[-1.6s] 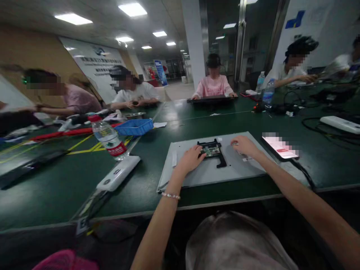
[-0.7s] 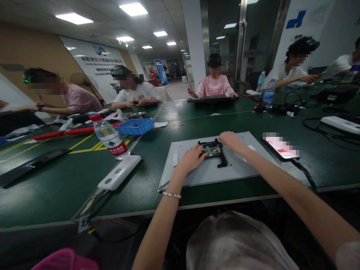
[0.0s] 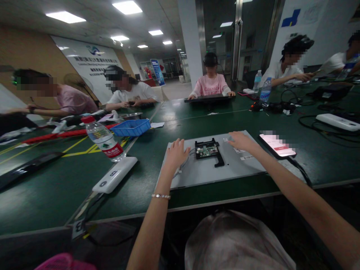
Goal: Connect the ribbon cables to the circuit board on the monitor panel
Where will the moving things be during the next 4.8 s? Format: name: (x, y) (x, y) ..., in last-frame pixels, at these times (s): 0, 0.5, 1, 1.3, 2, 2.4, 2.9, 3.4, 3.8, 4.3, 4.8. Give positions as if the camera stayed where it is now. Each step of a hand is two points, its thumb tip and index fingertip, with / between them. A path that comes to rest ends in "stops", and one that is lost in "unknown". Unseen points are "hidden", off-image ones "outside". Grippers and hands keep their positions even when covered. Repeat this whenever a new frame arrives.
left hand: (190, 147)/(185, 140) (184, 156)/(177, 148) (180, 156)/(174, 148) (182, 156)/(175, 149) (171, 154)/(175, 147) (172, 148)/(179, 145) (181, 147)/(185, 144) (202, 158)/(198, 140) (205, 159)/(200, 140) (207, 161)/(202, 141) (207, 161)/(201, 141)
right hand: (229, 141)/(229, 135) (227, 142)/(231, 136) (223, 145)/(227, 136) (224, 145)/(228, 136) (225, 145)/(228, 136) (225, 143)/(224, 137) (225, 141)/(224, 142) (225, 140)/(224, 140) (226, 140)/(224, 140) (218, 137)/(216, 137) (211, 143)/(211, 145)

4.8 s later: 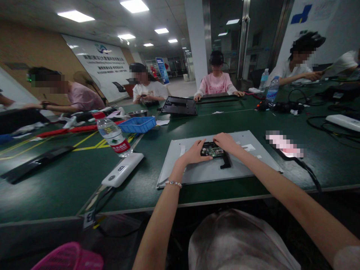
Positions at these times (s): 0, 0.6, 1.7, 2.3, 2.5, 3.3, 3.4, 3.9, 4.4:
long white tape strip: (182, 151) (182, 151) (182, 151) (182, 151) (182, 151) (182, 151) (182, 151) (183, 154) (179, 144)
short white tape strip: hidden hidden (234, 143) (228, 149) stops
left hand: (211, 159)/(206, 139) (212, 159)/(206, 139) (211, 148)/(211, 139) (221, 152)/(229, 151) (220, 153)/(229, 150) (220, 153)/(228, 151) (218, 150)/(225, 147) (185, 145)/(187, 140) (179, 139)/(181, 138)
right hand: (216, 141)/(215, 143) (219, 137)/(217, 139) (237, 143)/(235, 141) (229, 149)/(228, 148) (229, 149)/(228, 148) (229, 151)/(227, 152) (229, 149)/(228, 150) (229, 144)/(227, 146) (228, 145)/(227, 146)

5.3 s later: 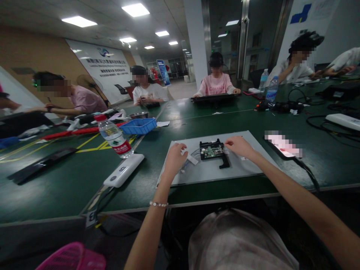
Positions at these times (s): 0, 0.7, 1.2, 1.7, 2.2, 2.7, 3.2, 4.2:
eyeglasses: hidden hidden hidden (245, 236) (212, 229) (163, 171) (143, 165) (139, 172)
left hand: (186, 153)/(187, 149) (169, 196)/(170, 184) unknown

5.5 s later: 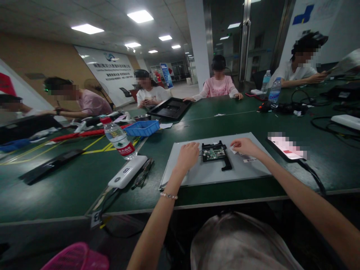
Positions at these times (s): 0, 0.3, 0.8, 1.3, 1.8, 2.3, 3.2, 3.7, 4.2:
short white tape strip: (233, 149) (237, 147) (234, 145) (232, 143) (230, 142) (230, 142) hidden hidden hidden
left hand: (198, 149)/(200, 145) (206, 145)/(207, 138) (206, 148)/(204, 142) (207, 148)/(205, 143) (207, 146)/(204, 141) (209, 159)/(206, 140) (210, 163)/(206, 141) stops
right hand: (233, 149)/(231, 147) (237, 147)/(236, 144) (218, 144)/(216, 141) (219, 140)/(217, 141) (232, 142)/(229, 141) (231, 144)/(230, 144) (219, 143)/(218, 145) (220, 144)/(217, 145) (221, 141)/(218, 142)

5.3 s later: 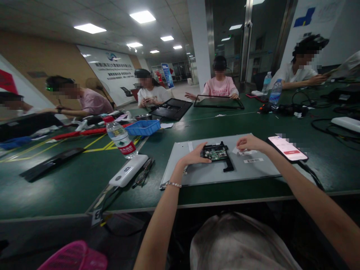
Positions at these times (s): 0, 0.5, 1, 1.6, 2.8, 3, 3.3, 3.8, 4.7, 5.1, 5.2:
long white tape strip: (190, 146) (190, 146) (190, 146) (190, 146) (190, 146) (190, 146) (190, 147) (189, 151) (194, 159) stops
short white tape strip: (236, 149) (229, 151) (228, 151) (227, 153) stops
left hand: (211, 162)/(208, 142) (211, 162)/(208, 142) (222, 153)/(230, 149) (223, 156)/(230, 155) (190, 147)/(192, 141) (190, 149)/(192, 143) (189, 146)/(191, 146) (186, 145)/(188, 146) (192, 157)/(192, 157) (191, 156)/(195, 152) (191, 157)/(196, 152)
right hand: (238, 148)/(237, 148) (232, 150)/(232, 150) (231, 149)/(231, 148) (230, 155)/(230, 154) (230, 148)/(227, 149) (230, 148)/(227, 149) (230, 148)/(227, 149) (229, 147)/(226, 147) (199, 170)/(197, 167) (199, 172)/(199, 170) (199, 172)/(199, 170)

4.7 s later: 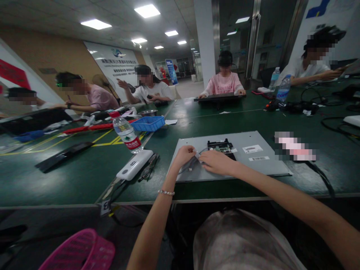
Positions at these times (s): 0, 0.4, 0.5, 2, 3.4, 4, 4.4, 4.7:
left hand: (195, 153)/(196, 153) (195, 152)/(199, 148) (195, 153)/(199, 148) (196, 155)/(200, 155) (194, 154)/(197, 153) (192, 149)/(192, 148) (195, 151)/(194, 144) (193, 152)/(197, 147)
right hand: (203, 166)/(200, 163) (203, 167)/(202, 165) (202, 167)/(203, 166) (204, 163)/(203, 163) (203, 169)/(203, 169) (215, 152)/(211, 151) (238, 143)/(236, 143) (235, 149)/(234, 149)

